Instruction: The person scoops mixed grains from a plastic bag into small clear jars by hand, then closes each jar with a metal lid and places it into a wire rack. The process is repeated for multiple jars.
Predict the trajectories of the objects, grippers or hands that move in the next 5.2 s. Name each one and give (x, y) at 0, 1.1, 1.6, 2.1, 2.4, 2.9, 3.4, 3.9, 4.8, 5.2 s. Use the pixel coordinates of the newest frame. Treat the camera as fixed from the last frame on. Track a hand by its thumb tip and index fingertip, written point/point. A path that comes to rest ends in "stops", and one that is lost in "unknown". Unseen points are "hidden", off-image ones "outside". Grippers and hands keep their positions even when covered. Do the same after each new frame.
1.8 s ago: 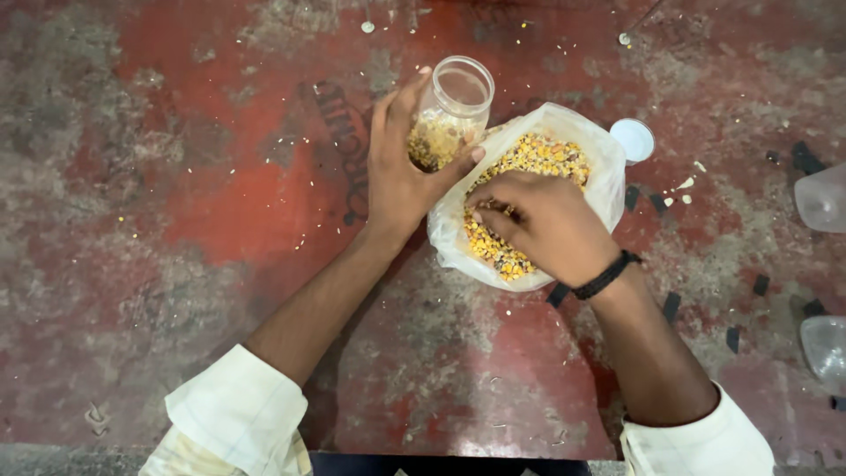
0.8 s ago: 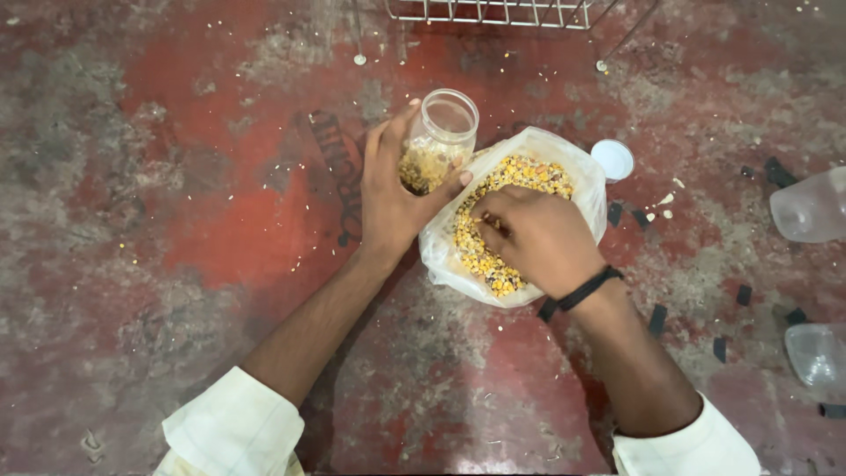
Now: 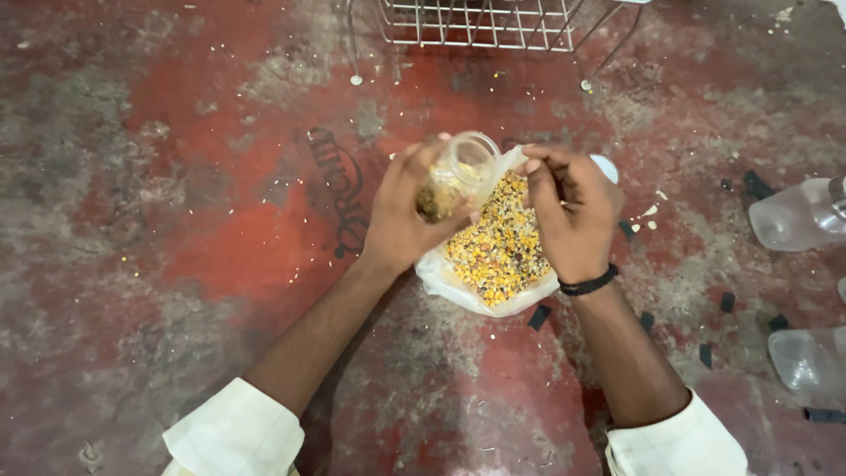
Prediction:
small clear open jar with grains: (455, 178) (425, 147) (436, 163) (437, 163) (436, 161) (425, 150) (418, 147) (419, 143) (433, 154) (444, 164)
left hand: (475, 217)/(439, 137) (453, 180)/(396, 113) (462, 195)/(416, 121) (464, 200)/(417, 120) (463, 197)/(417, 118) (455, 182)/(400, 112) (450, 176)/(391, 109) (451, 175)/(391, 111) (461, 187)/(412, 117) (464, 200)/(423, 122)
right hand: (524, 170)/(519, 154) (492, 154)/(508, 184) outside/(562, 51) outside/(494, 48) (466, 6)/(484, 64) (490, 105)/(507, 142) (448, 208)/(460, 191) (459, 191)/(479, 207) (562, 10)/(571, 61) outside/(518, 42)

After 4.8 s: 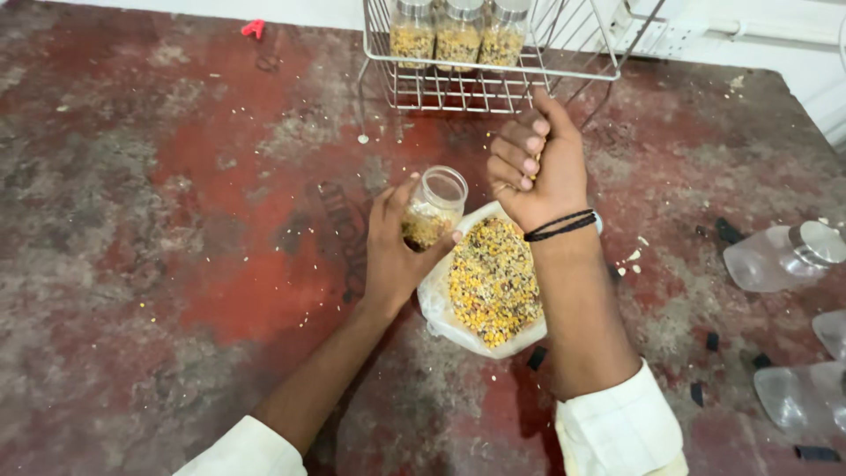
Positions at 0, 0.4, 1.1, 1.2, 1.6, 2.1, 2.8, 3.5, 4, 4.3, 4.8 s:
small clear open jar with grains: (432, 210) (442, 218) (439, 221) (440, 221) (440, 223) (442, 224) (412, 205) (420, 207) stops
left hand: (458, 239)/(414, 179) (461, 251)/(423, 183) (461, 253)/(422, 185) (460, 253)/(421, 185) (460, 254)/(421, 186) (462, 255)/(422, 189) (439, 231)/(388, 176) (448, 231)/(396, 178) stops
right hand: (538, 94)/(548, 134) (501, 82)/(503, 118) (524, 65)/(506, 109) (528, 63)/(507, 108) (538, 61)/(501, 108) (489, 78)/(488, 124) (474, 208)/(481, 217) (449, 261)/(459, 254) (450, 258)/(465, 259) (462, 249)/(478, 258) (506, 195)/(524, 230)

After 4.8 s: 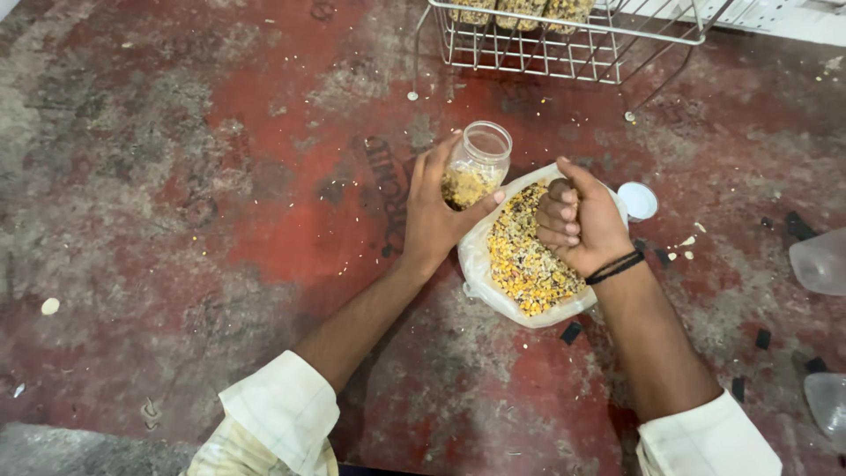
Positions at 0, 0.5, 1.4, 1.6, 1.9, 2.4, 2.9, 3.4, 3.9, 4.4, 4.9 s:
small clear open jar with grains: (476, 168) (494, 185) (494, 187) (488, 171) (467, 164) (467, 161) (471, 163) (474, 165) (474, 166) (454, 164) (499, 198)
left hand: (500, 197)/(456, 134) (512, 220)/(482, 145) (514, 225)/(485, 146) (505, 205)/(464, 138) (481, 184)/(437, 141) (483, 182)/(443, 135) (490, 182)/(452, 135) (495, 186)/(450, 135) (496, 189)/(449, 135) (454, 175)/(439, 142) (514, 234)/(488, 160)
right hand: (563, 160)/(578, 200) (579, 48)/(580, 102) (554, 49)/(551, 104) (577, 43)/(586, 102) (521, 180)/(526, 188) (495, 225)/(514, 220) (496, 219)/(518, 232) (544, 153)/(568, 193) (636, 56)/(645, 113) (643, 58)/(650, 109) (610, 53)/(618, 112)

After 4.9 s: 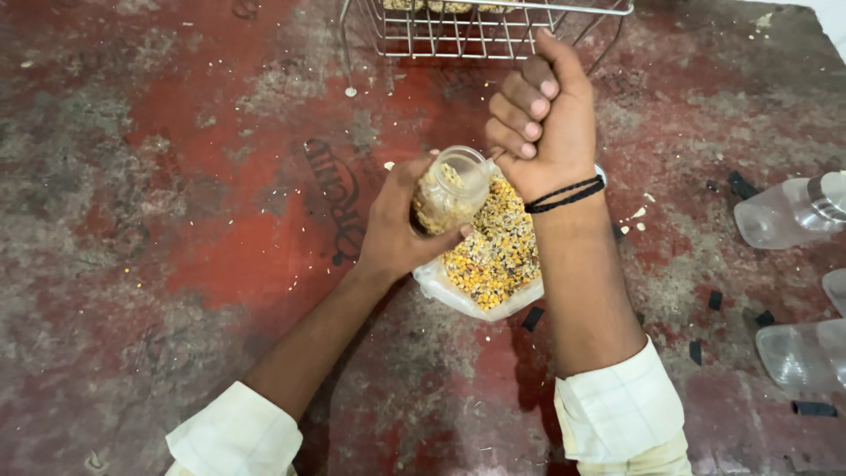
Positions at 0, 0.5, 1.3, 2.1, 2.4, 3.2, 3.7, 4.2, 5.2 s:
small clear open jar with grains: (449, 192) (456, 195) (455, 192) (455, 194) (455, 188) (456, 193) (424, 161) stops
left hand: (470, 227)/(433, 153) (472, 237)/(441, 158) (475, 232)/(444, 152) (474, 229)/(441, 148) (473, 230)/(442, 149) (473, 231)/(440, 151) (453, 193)/(397, 130) stops
right hand: (545, 30)/(560, 92) (517, 39)/(536, 107) (503, 37)/(529, 105) (488, 41)/(513, 103) (498, 43)/(525, 103) (473, 62)/(496, 109) (506, 156)/(518, 168) (453, 216)/(481, 215) (494, 158)/(524, 195)

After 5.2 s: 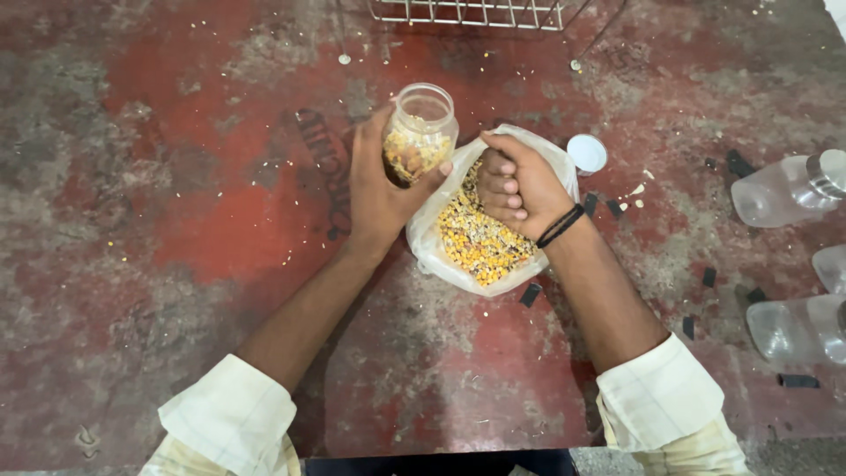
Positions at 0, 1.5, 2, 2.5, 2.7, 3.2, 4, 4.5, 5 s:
small clear open jar with grains: (419, 136) (438, 157) (437, 160) (438, 158) (438, 158) (440, 158) (425, 135) (412, 128) (410, 127)
left hand: (448, 170)/(391, 107) (461, 198)/(423, 116) (460, 197)/(422, 115) (461, 197)/(423, 116) (461, 197)/(423, 115) (462, 199)/(426, 117) (452, 166)/(397, 101) (444, 157)/(381, 99) (439, 158)/(378, 100)
right hand: (489, 133)/(518, 171) outside/(505, 66) outside/(502, 68) (470, 6)/(498, 69) (458, 12)/(474, 67) (494, 8)/(521, 74) (451, 201)/(452, 179) (472, 214)/(456, 201) (441, 215)/(445, 200)

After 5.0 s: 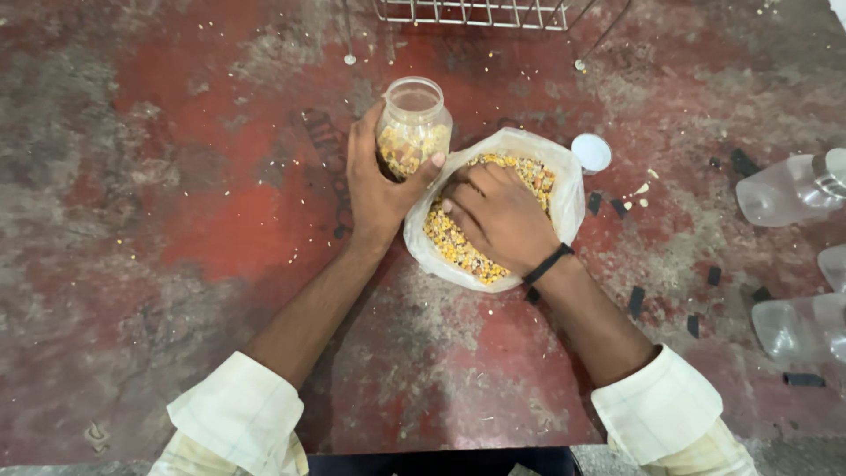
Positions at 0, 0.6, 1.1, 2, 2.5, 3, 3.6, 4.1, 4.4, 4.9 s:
small clear open jar with grains: (412, 130) (414, 132) (417, 133) (409, 133) (442, 154) (457, 179) (456, 179) (455, 184) (455, 174) (424, 134)
left hand: (442, 160)/(381, 103) (444, 160)/(383, 102) (444, 162)/(385, 103) (442, 159)/(380, 106) (466, 193)/(425, 119) (472, 221)/(449, 136) (472, 220)/(448, 135) (474, 219)/(448, 134) (472, 214)/(442, 133) (454, 167)/(397, 104)
right hand: (443, 217)/(447, 203) (442, 229)/(445, 204) (428, 235)/(437, 224) (497, 141)/(509, 171) (518, 95)/(542, 138) (530, 15)/(534, 86) (522, 24)/(534, 92) (487, 43)/(501, 87) (522, 45)/(543, 103) (486, 183)/(491, 175)

